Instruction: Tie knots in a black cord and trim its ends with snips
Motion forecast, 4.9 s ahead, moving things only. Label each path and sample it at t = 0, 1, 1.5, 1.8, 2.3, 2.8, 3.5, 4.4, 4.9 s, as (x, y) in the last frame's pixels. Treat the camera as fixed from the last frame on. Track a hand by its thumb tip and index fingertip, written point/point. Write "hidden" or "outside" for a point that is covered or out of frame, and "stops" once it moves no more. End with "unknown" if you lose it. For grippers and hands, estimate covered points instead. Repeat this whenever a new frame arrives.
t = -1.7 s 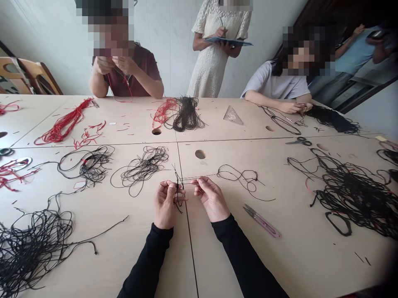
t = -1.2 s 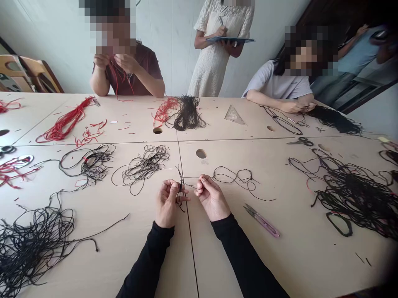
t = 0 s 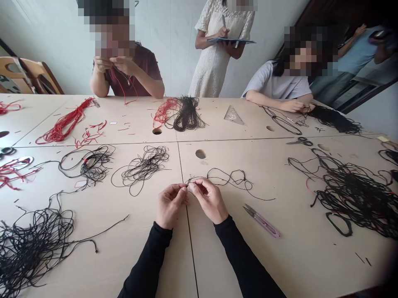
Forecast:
black knotted cord with red beads: (186, 186) (182, 188) (181, 190) (176, 190) (176, 193) (174, 192) stops
thin black wrapping cord: (216, 176) (213, 174) (214, 173) (208, 188) (207, 199) (215, 176) (228, 179) (226, 177) (220, 179)
thin black looped cord: (239, 179) (239, 179) (239, 179) (239, 179) (236, 180) (233, 146) (289, 130) (227, 141) (223, 145)
left hand: (189, 188)/(187, 187) (183, 186)/(179, 179) (181, 184)/(177, 179) (175, 182)/(172, 177) (175, 183)/(178, 181) (173, 183)/(175, 182) (172, 183)/(174, 181) stops
right hand: (191, 184)/(190, 189) (185, 190)/(183, 188) (187, 192)/(189, 197) (213, 185)/(210, 189) (207, 178)/(211, 184) (257, 129)/(257, 135) (303, 105)/(305, 112) (230, 139)/(228, 138) (211, 186)/(205, 183)

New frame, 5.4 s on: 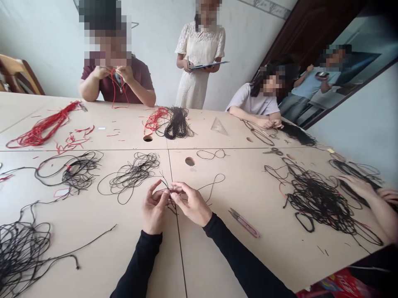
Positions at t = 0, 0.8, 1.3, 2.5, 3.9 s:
black knotted cord with red beads: (170, 194) (174, 196) (175, 200) (177, 197) (177, 197)
left hand: (170, 189)/(161, 181) (169, 188)/(170, 191) (173, 190)/(171, 197) (176, 190)/(173, 196) (180, 193)/(178, 197)
right hand: (173, 195)/(170, 187) (179, 190)/(177, 192) (179, 190)/(177, 195) (182, 191)/(180, 195) (181, 191)/(181, 195)

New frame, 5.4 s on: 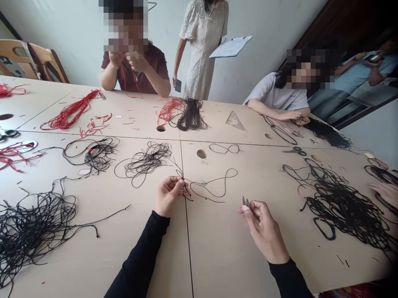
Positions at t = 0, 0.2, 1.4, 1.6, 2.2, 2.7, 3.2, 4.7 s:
black knotted cord with red beads: (184, 185) (183, 184) (185, 180) (185, 181) (185, 180) (179, 183) (190, 183) (200, 177)
thin black wrapping cord: (219, 182) (219, 181) (220, 179) (220, 179) (222, 178) (227, 173) stops
pink thread snips: (249, 210) (242, 208) (190, 192) (191, 191) (191, 189) (198, 209) (201, 214) (201, 214)
left hand: (185, 180)/(182, 181) (185, 180)/(182, 181) (188, 182)/(185, 182) (187, 182)/(185, 182) (188, 181)/(184, 182) (180, 177)/(179, 179) (190, 184)/(189, 185) (193, 186)/(193, 178)

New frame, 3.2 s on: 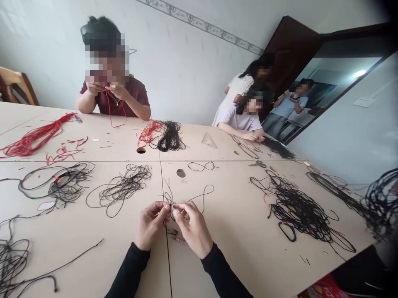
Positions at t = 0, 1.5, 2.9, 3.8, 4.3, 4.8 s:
black knotted cord with red beads: (170, 205) (179, 199) (165, 208) (168, 209) (172, 205) (171, 202)
left hand: (169, 206)/(169, 208) (172, 208)/(173, 200) (166, 203)/(165, 208) (155, 200)/(155, 197) (159, 201)/(167, 204) (158, 204)/(163, 196)
right hand: (177, 213)/(174, 209) (186, 192)/(183, 194) (171, 209)/(169, 215) (181, 201)/(180, 202) (188, 197)/(189, 197) (190, 195)/(188, 198)

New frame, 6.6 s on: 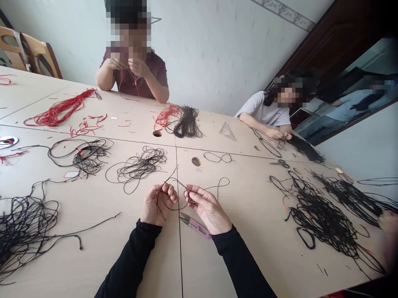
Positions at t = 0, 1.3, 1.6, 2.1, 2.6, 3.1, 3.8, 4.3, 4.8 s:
black knotted cord with red beads: (173, 195) (183, 189) stops
left hand: (165, 184)/(163, 191) (179, 188)/(182, 190) (180, 189)/(183, 190) (179, 188)/(178, 196) (182, 190)/(180, 194) (182, 189)/(181, 193) (179, 188)/(178, 191) (184, 190)/(183, 195) (181, 190)/(182, 197)
right hand: (191, 193)/(186, 188) (180, 194)/(179, 198) (181, 194)/(181, 200) (184, 196)/(182, 205) (186, 198)/(187, 207) (183, 197)/(183, 204) (182, 204)/(183, 211) (185, 185)/(183, 189) (181, 186)/(182, 190)

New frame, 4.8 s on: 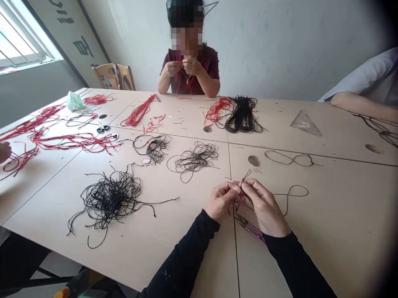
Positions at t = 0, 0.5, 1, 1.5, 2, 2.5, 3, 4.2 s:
left hand: (240, 188)/(240, 196) (245, 189)/(244, 198) (245, 189)/(243, 198) (236, 183)/(236, 184) (235, 183)/(234, 185) (234, 182)/(234, 183) (233, 181)/(232, 183) (239, 185)/(240, 195)
right hand: (241, 183)/(240, 188) (247, 183)/(246, 186) (252, 183)/(250, 185) (235, 188)/(231, 185) (240, 189)/(236, 191) (238, 187)/(231, 187) (240, 190)/(232, 190) (241, 180)/(239, 189)

